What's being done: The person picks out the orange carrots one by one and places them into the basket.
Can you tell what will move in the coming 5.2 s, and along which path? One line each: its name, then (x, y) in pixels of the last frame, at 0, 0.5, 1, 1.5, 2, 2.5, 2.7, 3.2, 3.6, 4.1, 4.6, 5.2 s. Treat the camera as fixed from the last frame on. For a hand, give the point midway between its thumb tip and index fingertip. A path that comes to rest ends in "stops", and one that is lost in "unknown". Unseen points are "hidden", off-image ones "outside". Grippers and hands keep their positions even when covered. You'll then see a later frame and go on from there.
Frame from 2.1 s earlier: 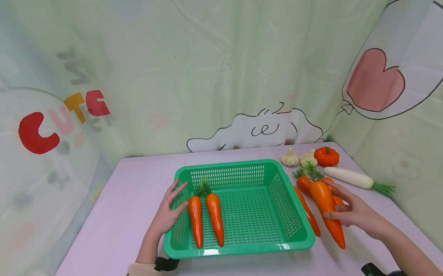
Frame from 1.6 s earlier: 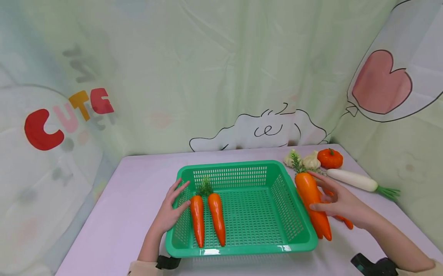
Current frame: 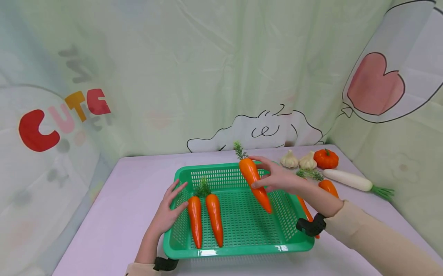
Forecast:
orange carrot with green top: (255, 183) (242, 190) (237, 197) (233, 204) (229, 210) (225, 216) stops
right hand: (260, 171) (247, 180) (241, 189) (237, 194) (233, 201) (233, 203) (234, 201) (238, 193) (243, 188) (262, 185) (278, 181) (303, 175)

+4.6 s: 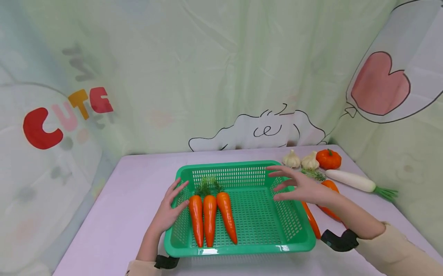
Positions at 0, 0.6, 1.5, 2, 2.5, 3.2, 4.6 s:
right hand: (280, 181) (305, 175) (334, 178) (338, 181) (341, 184) (341, 191) (341, 191)

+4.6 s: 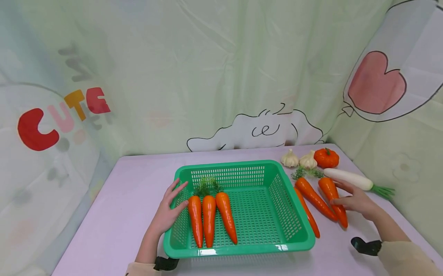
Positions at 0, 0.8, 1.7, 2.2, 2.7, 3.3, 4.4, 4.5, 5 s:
orange carrot with green top: (334, 200) (331, 194) (305, 191) (289, 198) (273, 198) (260, 193) (242, 201) (241, 202) (240, 207)
right hand: (339, 190) (338, 181) (315, 176) (297, 182) (278, 181) (265, 178) (246, 189) (245, 190) (245, 195)

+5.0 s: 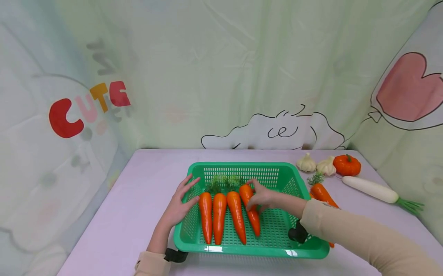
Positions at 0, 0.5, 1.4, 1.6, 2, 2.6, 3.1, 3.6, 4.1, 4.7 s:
right hand: (257, 196) (256, 198) (254, 189) (254, 185) (264, 181) (286, 177) (315, 173) (336, 176) (345, 181) (345, 188)

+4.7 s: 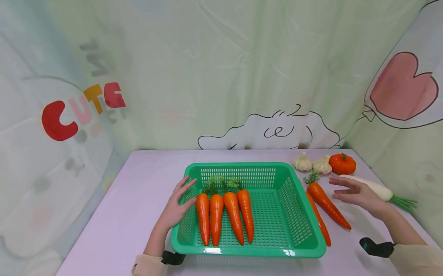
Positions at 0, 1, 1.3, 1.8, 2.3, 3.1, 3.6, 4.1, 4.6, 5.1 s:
orange carrot with green top: (327, 204) (327, 203) (326, 204) (326, 204) (331, 200) (325, 191) (313, 187) (297, 188) (278, 188) (267, 191)
right hand: (341, 186) (331, 195) (331, 195) (333, 193) (338, 188) (334, 176) (322, 171) (305, 172) (286, 173) (274, 178)

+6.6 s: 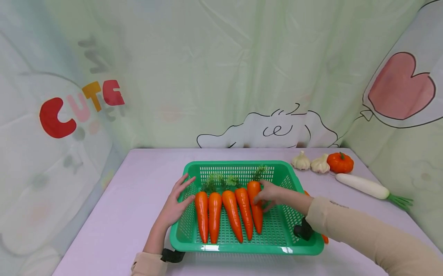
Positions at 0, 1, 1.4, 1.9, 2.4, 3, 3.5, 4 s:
right hand: (266, 193) (271, 185) (280, 183) (306, 176) (326, 178) (323, 191) (319, 198) (318, 200)

